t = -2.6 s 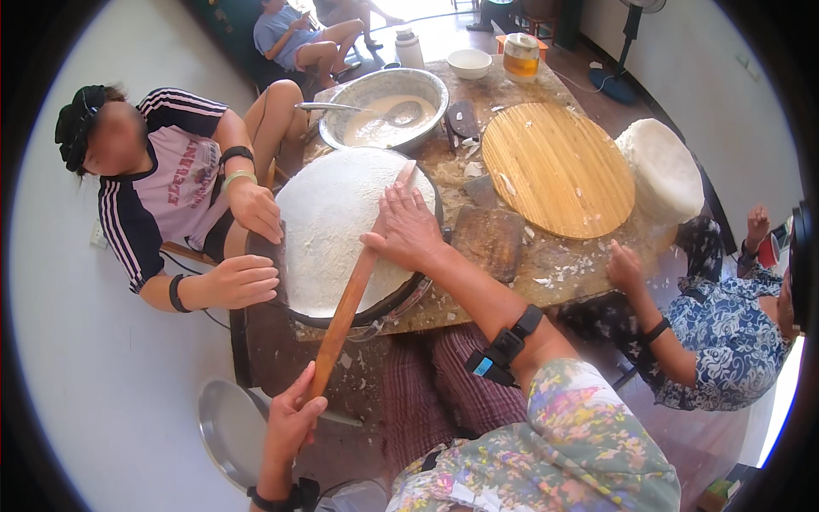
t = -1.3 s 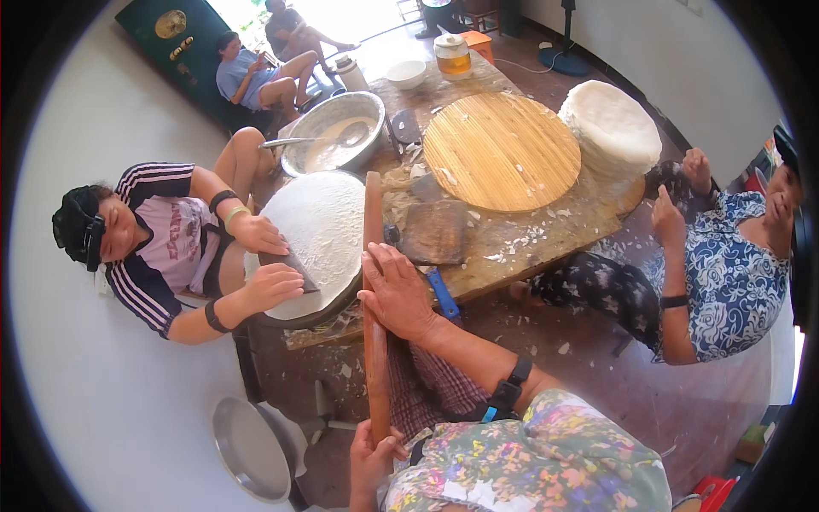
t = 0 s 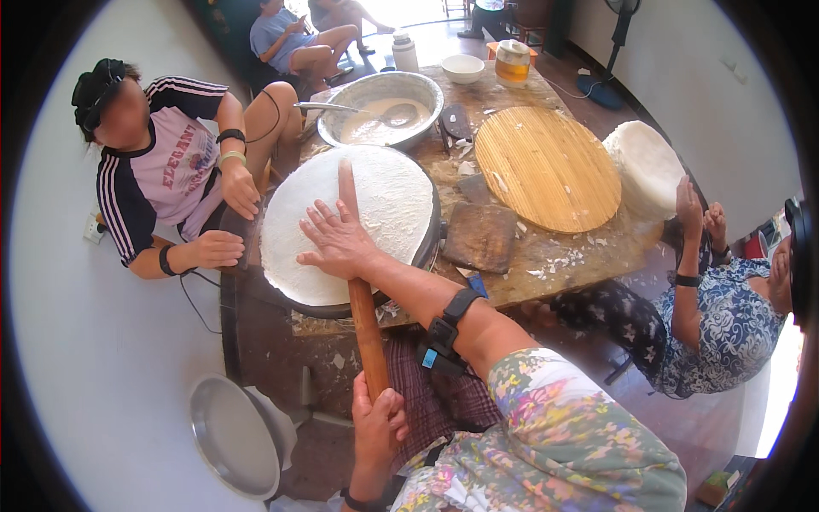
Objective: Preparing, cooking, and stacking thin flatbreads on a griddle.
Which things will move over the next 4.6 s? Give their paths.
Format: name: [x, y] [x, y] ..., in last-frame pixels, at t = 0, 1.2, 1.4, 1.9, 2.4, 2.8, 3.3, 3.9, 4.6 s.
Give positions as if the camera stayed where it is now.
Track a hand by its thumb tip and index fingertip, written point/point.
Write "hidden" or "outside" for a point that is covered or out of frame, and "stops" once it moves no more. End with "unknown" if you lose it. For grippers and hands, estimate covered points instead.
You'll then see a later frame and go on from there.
long flat wooden spatula stick: [360, 288] [443, 345] [412, 308] [387, 263] [340, 292] [361, 275] [402, 313] [410, 319] [349, 300]
left hand: [392, 389]/[377, 367] [426, 457]/[415, 427] [416, 435]/[405, 405] [395, 382]/[384, 351] [373, 397]/[360, 371] [339, 392]/[336, 356] [379, 437]/[368, 408] [405, 435]/[391, 406] [351, 412]/[344, 384]
right hand: [301, 253]/[305, 215] [395, 300]/[398, 255] [357, 262]/[354, 221] [331, 216]/[338, 184] [276, 263]/[279, 225] [321, 254]/[323, 216] [349, 308]/[345, 257] [347, 302]/[340, 257] [291, 281]/[293, 241]

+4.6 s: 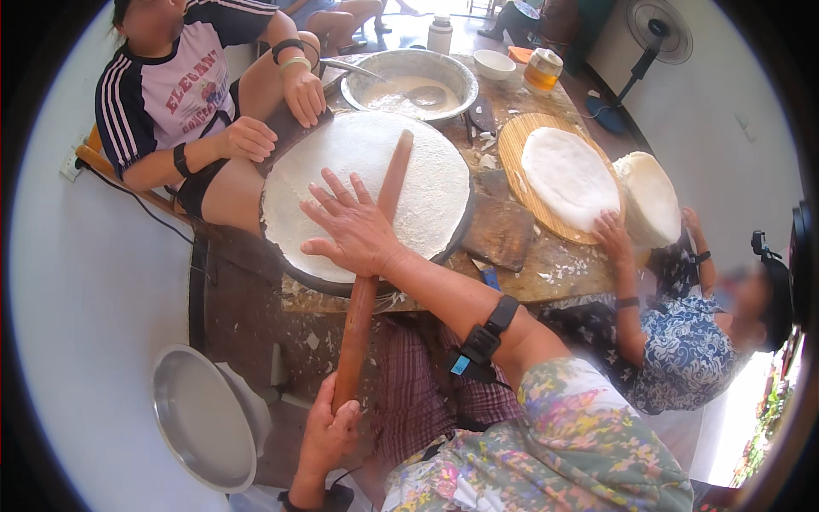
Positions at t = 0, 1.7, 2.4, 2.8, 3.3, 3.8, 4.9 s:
long flat wooden spatula stick: [369, 275] [348, 373] [367, 366] [388, 366] [336, 356] [335, 302] [290, 318]
left hand: [357, 402]/[345, 369] [334, 483]/[318, 469] [331, 489]/[321, 468] [347, 489]/[337, 469] [331, 477]/[315, 464] [292, 414]/[289, 404] [322, 434]/[312, 426]
right hand: [303, 243]/[308, 198] [355, 397]/[331, 351] [378, 340]/[371, 302] [399, 336]/[396, 306] [314, 367]/[309, 352] [290, 293]/[292, 257] [233, 310]/[234, 287]

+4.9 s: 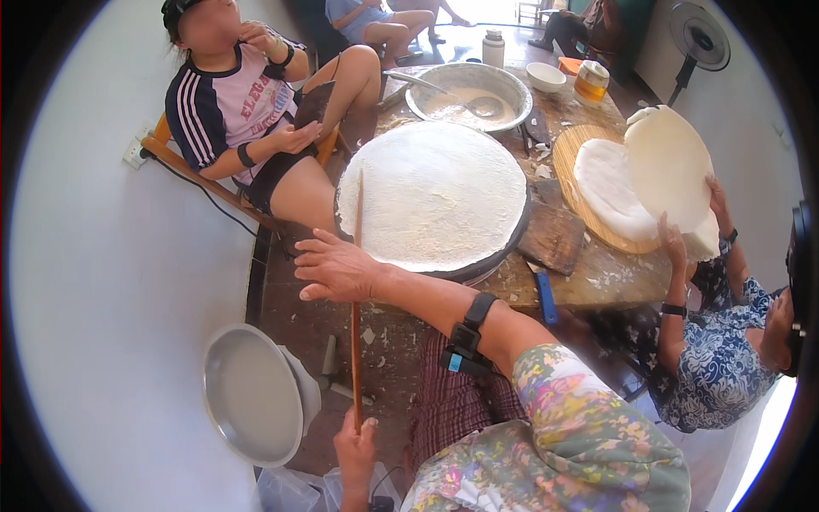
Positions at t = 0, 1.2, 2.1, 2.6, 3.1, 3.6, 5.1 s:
long flat wooden spatula stick: [356, 305] [484, 322] [523, 352] [520, 359] [525, 352] [531, 350] [434, 292]
left hand: [373, 414]/[364, 407] [416, 441]/[411, 417] [430, 454]/[431, 434] [429, 457]/[428, 433] [430, 454]/[428, 430] [435, 449]/[427, 431] [380, 433]/[374, 403]
right hand: [304, 294]/[305, 275] [458, 381]/[441, 346] [512, 389]/[507, 376] [510, 387]/[506, 379] [516, 387]/[511, 376] [509, 391]/[505, 368] [453, 276]/[454, 226]

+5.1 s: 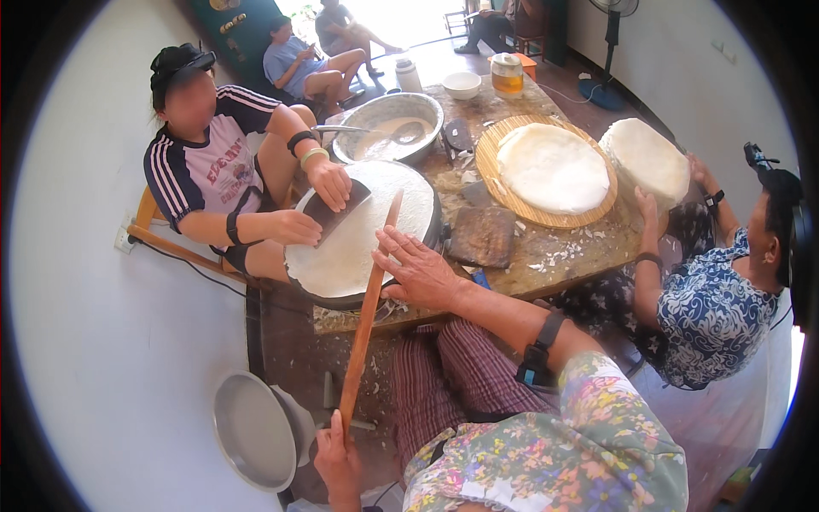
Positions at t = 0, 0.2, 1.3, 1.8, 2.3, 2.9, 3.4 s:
long flat wooden spatula stick: [369, 307] [359, 289] [359, 267] [381, 283] [372, 290] [373, 277] [392, 314]
left hand: [352, 437]/[337, 410] [329, 406]/[320, 376] [327, 386]/[324, 346] [325, 411]/[328, 372] [354, 417]/[339, 383] [343, 400]/[340, 358] [357, 439]/[355, 406]
right hand: [386, 291]/[375, 248] [377, 259]/[373, 221] [370, 234]/[377, 200] [397, 253]/[405, 218] [382, 259]/[385, 220] [386, 239]/[391, 206] [403, 279]/[410, 241]

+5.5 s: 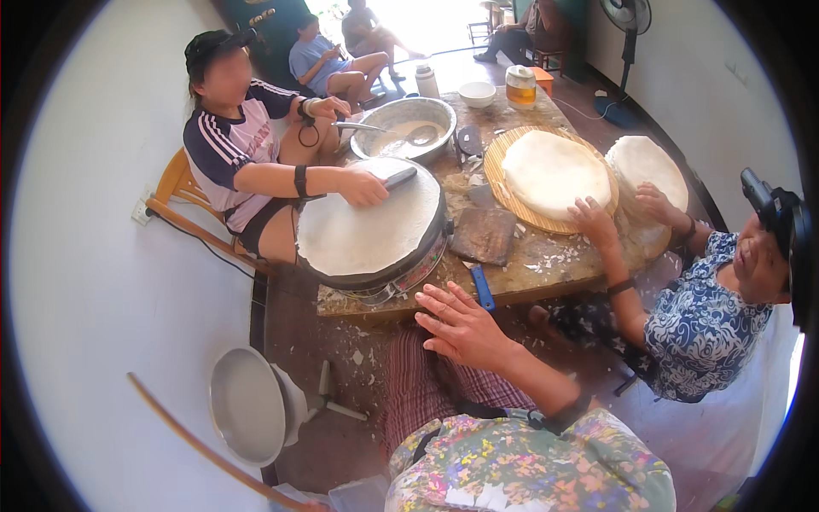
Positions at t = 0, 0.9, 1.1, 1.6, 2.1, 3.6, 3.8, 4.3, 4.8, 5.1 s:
long flat wooden spatula stick: [211, 456] [337, 314] [381, 295] [393, 280] [395, 300] [405, 309] [402, 300] [393, 290] [392, 288] [393, 281]
left hand: [313, 492]/[312, 491] [334, 435]/[326, 436] [365, 416]/[354, 412] [372, 394]/[370, 388] [365, 419]/[365, 416] [371, 432]/[370, 426] [372, 437]/[371, 430] [371, 418]/[370, 412] [370, 405]/[369, 405] [371, 395]/[371, 393]
right hand: [429, 342]/[422, 315] [364, 324]/[335, 277] [368, 293]/[348, 254] [363, 243]/[363, 209] [365, 269]/[363, 229] [384, 267]/[375, 242] [380, 254]/[376, 238] [367, 227]/[368, 233] [361, 233]/[367, 241] [366, 218]/[371, 227]

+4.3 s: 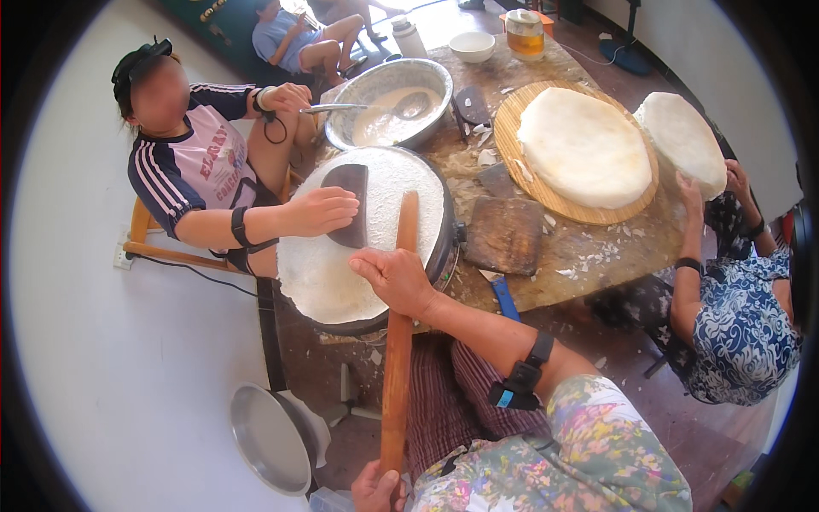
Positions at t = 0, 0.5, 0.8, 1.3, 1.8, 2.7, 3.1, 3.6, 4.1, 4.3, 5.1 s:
long flat wooden spatula stick: [399, 330] [398, 326] [398, 321] [403, 312] [383, 338] [390, 331] [416, 364] [411, 364] [432, 358] [408, 386] [266, 455]
left hand: [394, 470]/[392, 460] [390, 461]/[390, 457] [390, 453]/[390, 447] [395, 438]/[398, 433] [393, 458]/[394, 452] [384, 444]/[387, 438] [408, 479]/[411, 472] [399, 480]/[403, 471] [421, 459]/[425, 450] [407, 488]/[409, 480] [307, 482]/[303, 478]
right hand: [353, 259]/[357, 263] [348, 264]/[359, 267] [351, 243]/[361, 248] [358, 227]/[369, 233] [330, 267]/[338, 270] [342, 252]/[353, 256] [370, 295]/[384, 294] [367, 302]/[381, 300] [385, 283]/[399, 282] [358, 335]/[372, 331] [425, 255]/[400, 253]

